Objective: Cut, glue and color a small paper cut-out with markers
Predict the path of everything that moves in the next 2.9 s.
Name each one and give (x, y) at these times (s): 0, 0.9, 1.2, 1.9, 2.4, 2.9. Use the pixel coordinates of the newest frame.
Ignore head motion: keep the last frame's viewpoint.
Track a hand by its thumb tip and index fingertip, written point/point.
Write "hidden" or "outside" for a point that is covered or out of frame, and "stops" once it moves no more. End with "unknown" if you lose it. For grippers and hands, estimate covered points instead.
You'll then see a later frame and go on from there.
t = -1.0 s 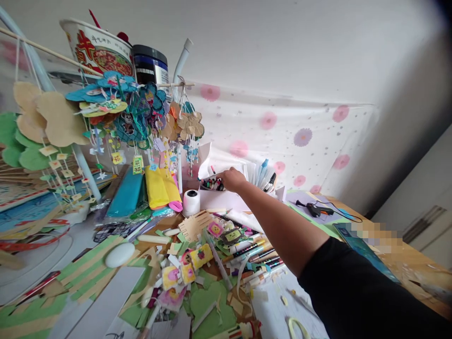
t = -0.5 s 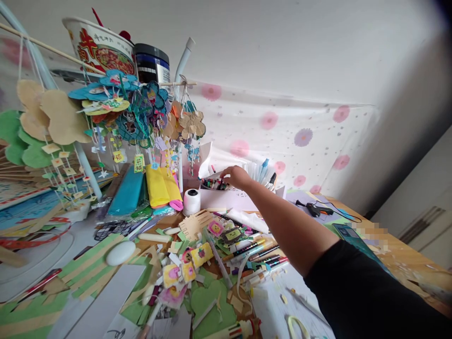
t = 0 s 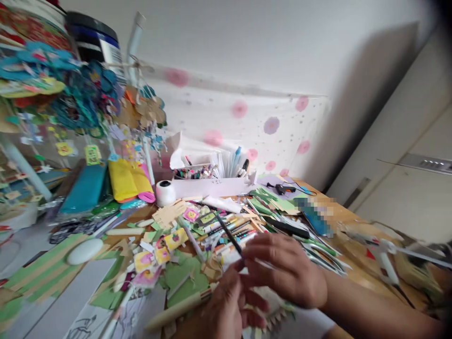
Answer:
black dual-tip brush marker: (232, 239) (312, 263) (314, 272) (301, 286) (302, 284) (306, 285)
small cream paper cut-out: hidden (275, 294) (275, 294) (261, 286) (261, 284) (263, 282)
blue marker cap: hidden (334, 251) (337, 262) (319, 275) (320, 274) (325, 274)
left hand: (254, 282)/(265, 280) (263, 313)/outside unknown
right hand: (255, 269)/(245, 267) (293, 260)/(301, 273) (293, 272)/(300, 278) (268, 291)/(285, 298) (269, 289)/(287, 298) (273, 288)/(290, 296)

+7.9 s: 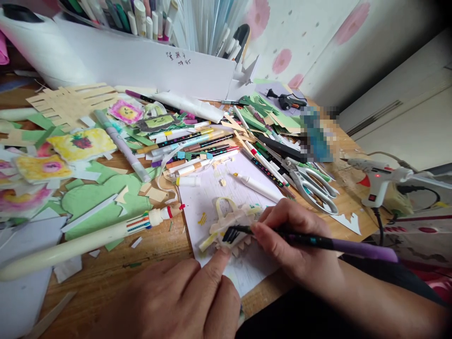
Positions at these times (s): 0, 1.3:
black dual-tip brush marker: (311, 241) (321, 263)
purple marker cap: (369, 251) (379, 280)
left hand: (227, 300)/(224, 298) (221, 292)/(223, 301)
right hand: (253, 236)/(273, 250) (244, 236)/(263, 249)

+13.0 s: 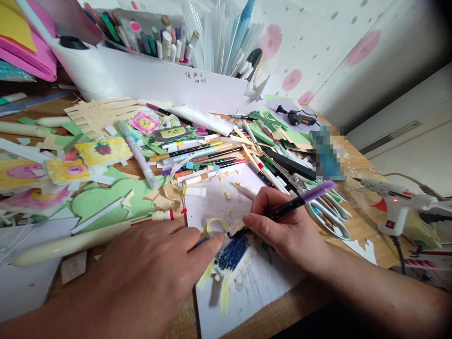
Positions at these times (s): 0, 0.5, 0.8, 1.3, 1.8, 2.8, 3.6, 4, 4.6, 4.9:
black dual-tip brush marker: (282, 210) (283, 208) (281, 205) (282, 208) (281, 210) (287, 205) (284, 209) (286, 202) (285, 207) (287, 201)
purple marker cap: (319, 192) (319, 190) (317, 187) (319, 192) (317, 193) (324, 187) (320, 192) (324, 185) (322, 190) (323, 183)
left hand: (179, 253)/(218, 243) (179, 254)/(219, 245) (179, 262)/(218, 244) (178, 258)/(217, 245) (180, 253)/(218, 243) (180, 258)/(219, 242) (180, 257)/(218, 241) (178, 262)/(217, 245) (178, 255)/(220, 241) (177, 256)/(219, 243)
right hand: (243, 217)/(258, 225) (244, 212)/(261, 221) (244, 210)/(260, 219) (243, 212)/(260, 219) (239, 217)/(257, 222) (249, 212)/(263, 220) (246, 211)/(262, 219) (249, 207)/(265, 216) (249, 212)/(264, 217) (252, 207)/(267, 213)

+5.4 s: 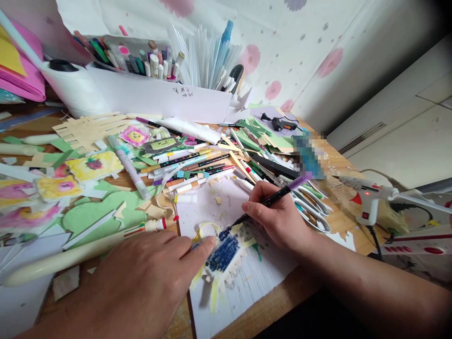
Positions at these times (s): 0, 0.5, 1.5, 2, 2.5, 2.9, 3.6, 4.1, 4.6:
black dual-tip brush marker: (270, 201) (271, 203) (273, 201) (272, 201) (272, 204) (274, 202) (275, 204) (277, 204) (278, 208)
right hand: (241, 206)/(254, 211) (241, 207)/(254, 212) (242, 207)/(255, 212) (243, 207)/(257, 212) (242, 211)/(257, 215) (243, 211)/(258, 215) (245, 212)/(259, 215) (245, 212)/(262, 216) (244, 219)/(263, 222)

